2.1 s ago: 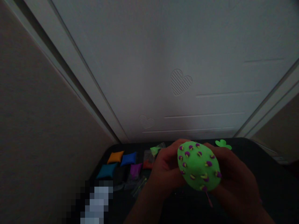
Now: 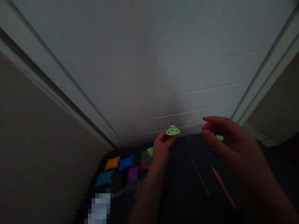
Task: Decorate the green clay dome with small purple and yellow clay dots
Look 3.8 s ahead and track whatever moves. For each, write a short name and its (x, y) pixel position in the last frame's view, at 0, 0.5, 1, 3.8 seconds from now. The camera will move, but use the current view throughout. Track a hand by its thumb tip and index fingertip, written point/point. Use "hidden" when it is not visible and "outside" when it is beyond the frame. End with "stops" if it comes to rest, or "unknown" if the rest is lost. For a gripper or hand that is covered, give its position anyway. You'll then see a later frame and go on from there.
green dotted clay mushroom: (173, 131) (182, 138) (178, 133) (184, 156)
left hand: (171, 134)/(172, 130) (178, 139)/(179, 136) (177, 138)/(178, 136) (176, 176)/(176, 170)
right hand: (205, 133)/(204, 119) (244, 119)/(244, 109) (236, 122)/(233, 114) unknown

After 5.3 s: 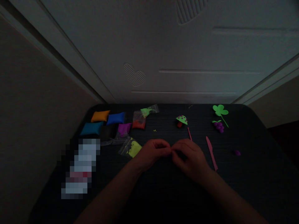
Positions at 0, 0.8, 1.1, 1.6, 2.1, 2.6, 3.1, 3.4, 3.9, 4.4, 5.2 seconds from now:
small flat strip of purple clay: hidden hidden hidden (170, 149) (170, 149) (169, 148) (166, 141) (168, 141) hidden hidden (162, 140)
left hand: (171, 151)/(170, 150) (171, 148)/(171, 147) (167, 144)/(171, 145) (171, 149)/(170, 148) (170, 147)/(169, 147) (170, 147)/(169, 147) (167, 143)/(167, 141) (168, 144)/(168, 142) (166, 141)/(168, 139) (166, 143)/(168, 141) (170, 151)/(176, 147)
right hand: (173, 152)/(170, 152) (174, 151)/(168, 147) (173, 154)/(170, 152) (182, 147)/(186, 148) (181, 147)/(179, 146) (183, 144)/(183, 143) (182, 141)/(179, 137) (177, 146)/(172, 141) (171, 149)/(171, 144) (174, 147)/(174, 148) (172, 146)/(166, 145)

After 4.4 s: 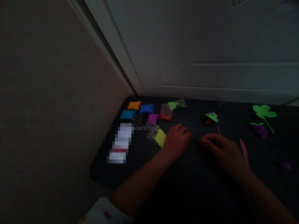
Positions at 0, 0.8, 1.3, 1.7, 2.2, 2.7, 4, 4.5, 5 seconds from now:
left hand: (192, 136)/(194, 135) (198, 144)/(206, 141) (194, 142)/(200, 139) (204, 150)/(205, 144) (201, 143)/(203, 140) (195, 135)/(193, 139) (198, 136)/(203, 141) (200, 139)/(198, 147) (201, 141)/(201, 141)
right hand: (202, 141)/(201, 143) (199, 140)/(192, 139) (198, 139)/(188, 138) (198, 144)/(190, 143) (203, 140)/(203, 156) (205, 138)/(197, 137) (204, 142)/(206, 144) (205, 144)/(199, 137) (204, 147)/(197, 135)

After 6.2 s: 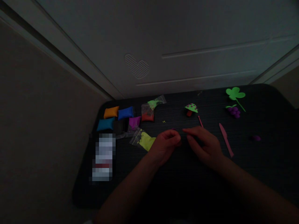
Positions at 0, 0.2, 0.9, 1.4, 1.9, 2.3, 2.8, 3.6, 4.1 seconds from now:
left hand: (181, 137)/(179, 139) (180, 136)/(179, 140) (174, 129)/(177, 141) (178, 137)/(173, 143) (171, 128)/(175, 140) (173, 131)/(175, 134) (174, 130)/(174, 126) (173, 129)/(179, 127) (169, 126)/(178, 128)
right hand: (190, 139)/(183, 132) (191, 138)/(183, 132) (190, 139)/(183, 133) (190, 138)/(184, 132) (190, 138)/(184, 132) (190, 138)/(183, 132) (190, 138)/(184, 132) (184, 141)/(183, 140) (189, 135)/(186, 127)

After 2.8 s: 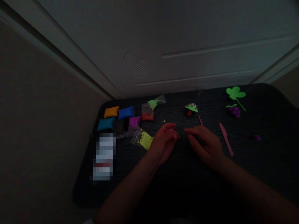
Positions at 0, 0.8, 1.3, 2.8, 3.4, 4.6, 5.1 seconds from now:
left hand: (174, 130)/(175, 126) (173, 129)/(180, 127) (170, 126)/(179, 128) (166, 125)/(178, 128) stops
right hand: (190, 138)/(184, 132) (185, 140)/(184, 140) (189, 135)/(186, 126) (188, 134)/(183, 132) (187, 135)/(183, 134) (185, 138)/(186, 136) (184, 140)/(188, 138)

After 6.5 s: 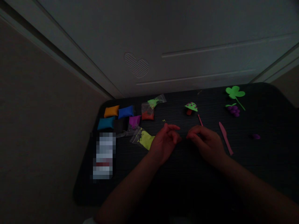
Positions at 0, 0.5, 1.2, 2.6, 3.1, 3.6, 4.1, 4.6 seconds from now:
left hand: (166, 123)/(178, 127) (166, 124)/(178, 128) (166, 123)/(178, 127) (155, 122)/(177, 121) (181, 133)/(187, 134) (183, 135)/(187, 135) (183, 136)/(185, 136) (180, 134)/(183, 135)
right hand: (188, 135)/(188, 138) (187, 135)/(185, 137) (187, 135)/(183, 131) (178, 148)/(175, 146) (186, 137)/(188, 136) (185, 138)/(185, 136) (184, 141)/(182, 135) (186, 140)/(182, 135)

